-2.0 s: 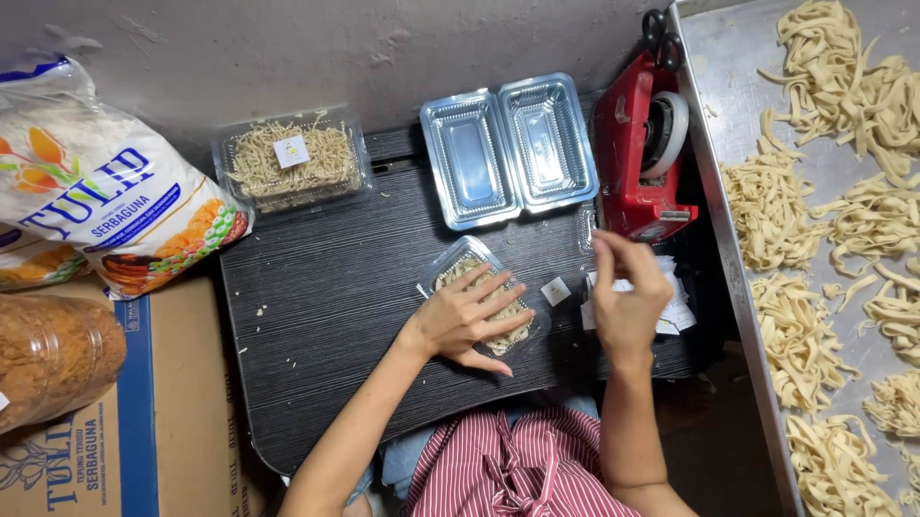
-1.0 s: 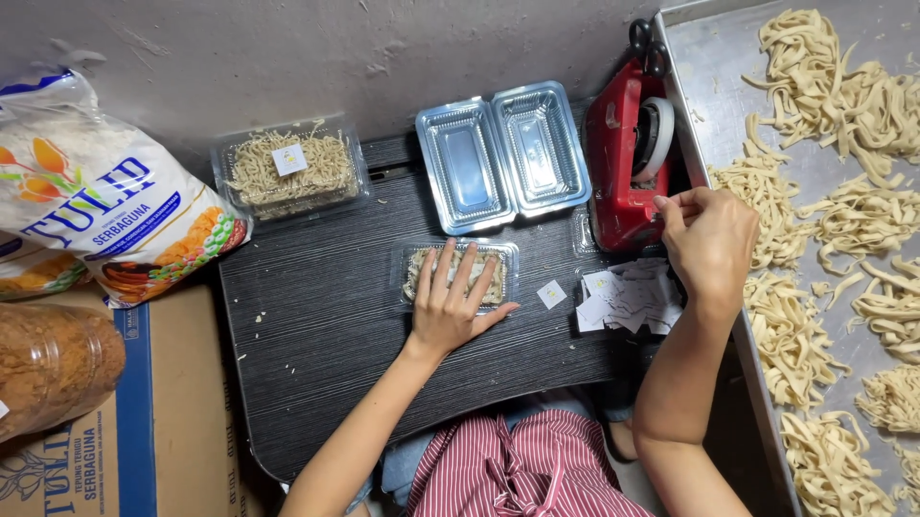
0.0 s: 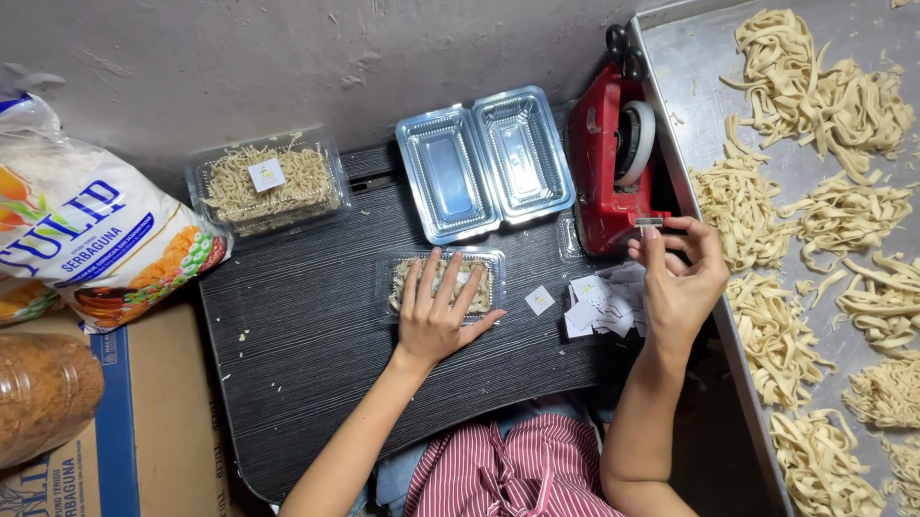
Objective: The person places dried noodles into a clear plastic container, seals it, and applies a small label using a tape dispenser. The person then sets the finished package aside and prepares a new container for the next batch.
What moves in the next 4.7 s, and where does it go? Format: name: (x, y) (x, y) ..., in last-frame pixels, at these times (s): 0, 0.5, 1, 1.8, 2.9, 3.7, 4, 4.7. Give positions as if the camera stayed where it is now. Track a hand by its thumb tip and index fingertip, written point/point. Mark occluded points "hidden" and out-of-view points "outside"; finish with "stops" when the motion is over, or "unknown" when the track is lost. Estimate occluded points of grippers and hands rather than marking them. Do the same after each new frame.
left hand: (506, 311)/(479, 271) (507, 312)/(482, 270) (508, 309)/(483, 269) (507, 310)/(482, 269) (507, 308)/(483, 269) (469, 325)/(478, 285) stops
right hand: (654, 226)/(670, 217) (639, 231)/(646, 233) (643, 232)/(643, 233) (649, 234)/(643, 231) (655, 231)/(650, 237) (487, 319)/(489, 321) (487, 315)/(487, 320) (509, 305)/(502, 315)

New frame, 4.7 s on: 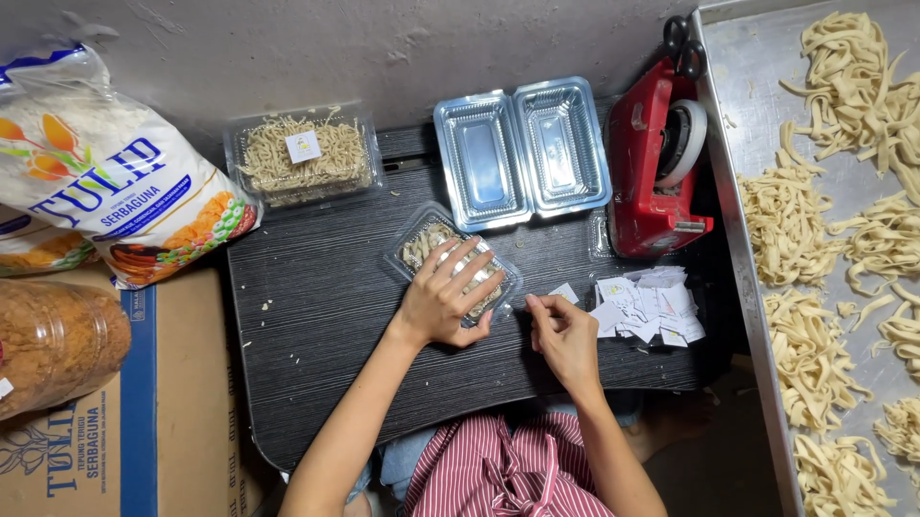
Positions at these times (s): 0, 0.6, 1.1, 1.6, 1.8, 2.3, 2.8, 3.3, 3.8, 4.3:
clear plastic container of wide noodles: (454, 266) (452, 269) (444, 283) (457, 298) (450, 302) (467, 274) stops
left hand: (489, 314)/(502, 278) (488, 321)/(501, 279) (483, 268)/(439, 237) (488, 344)/(468, 263) (459, 353)/(497, 310) (533, 318)/(509, 292) (523, 307)/(511, 282) stops
right hand: (532, 300)/(524, 310) (503, 309)/(497, 315) (634, 276)/(639, 265) (692, 217)/(691, 223) (683, 213)/(688, 225) (693, 205)/(696, 205) (714, 217)/(740, 206) (705, 236)/(731, 241) (691, 243)/(685, 241) (681, 234)/(679, 239)

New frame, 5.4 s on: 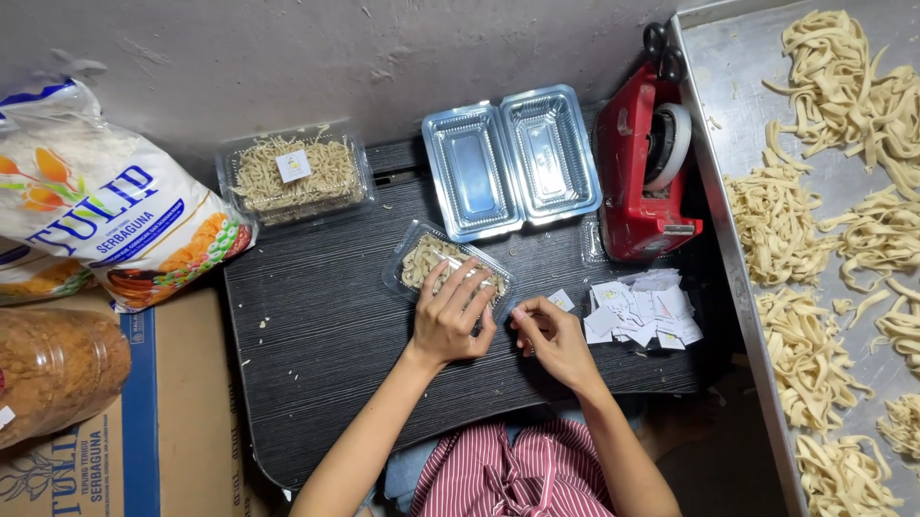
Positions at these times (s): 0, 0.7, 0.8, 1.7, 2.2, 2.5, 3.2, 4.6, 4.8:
clear plastic container of wide noodles: (450, 271) (449, 270) (450, 270) (459, 275) (479, 287) (480, 289) (493, 296) stops
small white paper label: hidden hidden hidden hidden (600, 325) (601, 327) (575, 316) (495, 295) (495, 294)
left hand: (488, 308)/(493, 289) (488, 307)/(493, 288) (488, 307)/(493, 287) (493, 310)/(493, 291) (485, 299)/(478, 279) (483, 298)/(479, 280) (490, 333)/(493, 317) (483, 297)/(485, 300) (483, 297)/(486, 300)
right hand: (516, 312)/(512, 318) (511, 313)/(514, 320) (517, 309)/(516, 321) (517, 300)/(512, 311) (598, 329)/(602, 303) (596, 334)/(605, 307) (582, 326)/(584, 324) (665, 212)/(674, 227) (665, 210)/(675, 224)

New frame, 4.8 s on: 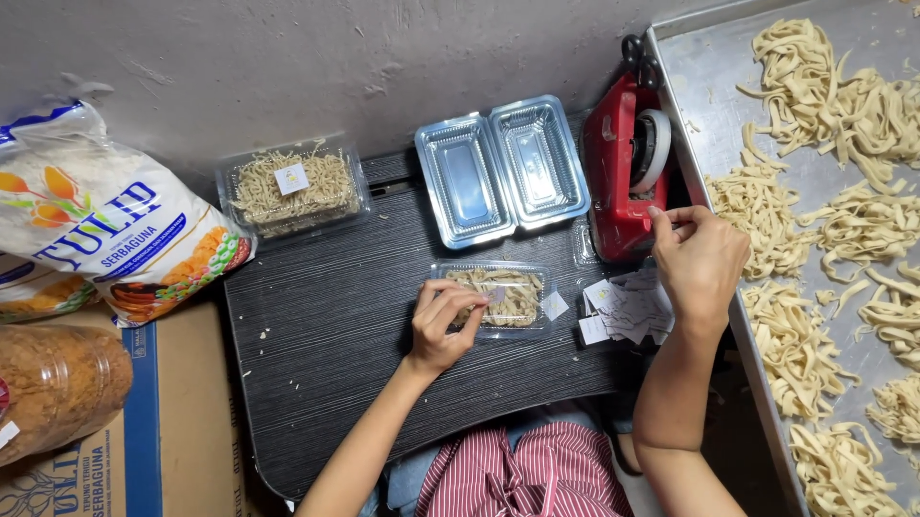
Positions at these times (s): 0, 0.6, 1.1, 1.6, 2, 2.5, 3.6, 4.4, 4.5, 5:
left hand: (483, 300)/(485, 302) (488, 304)/(486, 301) (485, 300)/(487, 301) (487, 300)/(489, 301) (488, 300)/(490, 301) (477, 294)/(483, 290) (481, 298)/(477, 276) (481, 301)/(478, 285) (481, 300)/(477, 286) (490, 306)/(493, 303)
right hand: (655, 210)/(665, 223) (672, 204)/(710, 177) (674, 229)/(693, 234) (659, 236)/(670, 263) (663, 234)/(658, 271) (616, 268)/(629, 275) (492, 307)/(497, 293) (490, 303)/(496, 262) (490, 301)/(505, 255) (504, 300)/(536, 234)

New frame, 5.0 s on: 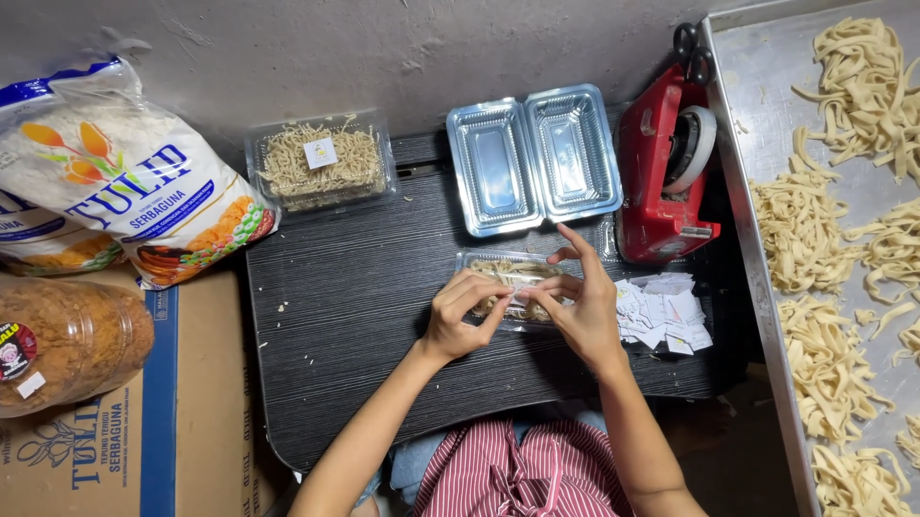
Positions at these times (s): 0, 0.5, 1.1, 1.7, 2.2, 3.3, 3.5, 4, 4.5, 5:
clear plastic container of wide noodles: (512, 289) (512, 287) (511, 291) (496, 283) (420, 275) (297, 149) stops
small white paper label: (517, 294) (522, 286) (521, 291) (509, 287) (424, 271) (302, 140) stops
left hand: (510, 296)/(513, 293) (513, 306)/(517, 303) (441, 269)/(456, 255) (471, 265)/(448, 244) (348, 254)/(337, 226) (330, 223)/(302, 188) (322, 223)/(306, 188) (323, 222)/(308, 188) (322, 223)/(305, 188) (433, 261)/(429, 249)
right hand: (525, 292)/(563, 226) (523, 287)/(549, 229) (551, 313)/(570, 270) (524, 327)/(539, 288) (446, 325)/(452, 295) (326, 189)/(329, 145) (356, 195)/(398, 153) (383, 162)/(389, 128) (355, 162)/(364, 133) (478, 249)/(472, 219)

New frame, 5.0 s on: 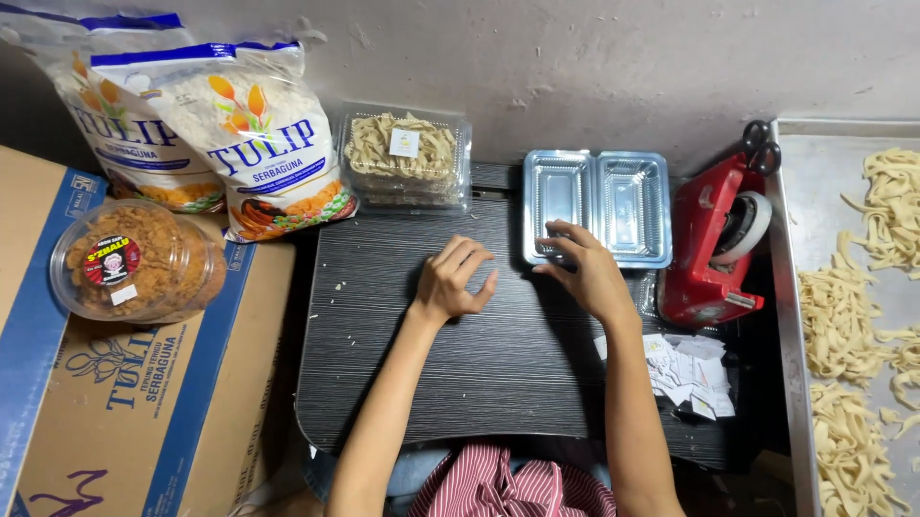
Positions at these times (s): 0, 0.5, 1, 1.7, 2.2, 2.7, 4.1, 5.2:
empty clear plastic clamshell container: (595, 208) (600, 210) (600, 207) (618, 200) (670, 195) (670, 214) (579, 231) (597, 163)
left hand: (494, 274)/(492, 262) (521, 228)/(530, 221) (547, 245)/(536, 210) (546, 246)/(546, 239) (543, 244)/(544, 238) (578, 316)/(562, 259) (591, 235)/(590, 207) (486, 189)/(485, 147)
right hand: (536, 272)/(537, 245) (552, 260)/(549, 258) (575, 240)/(573, 247) (688, 264)/(683, 259) (746, 255)/(739, 247) (776, 267)/(759, 259) (592, 222)/(626, 173) (711, 216)/(729, 213)

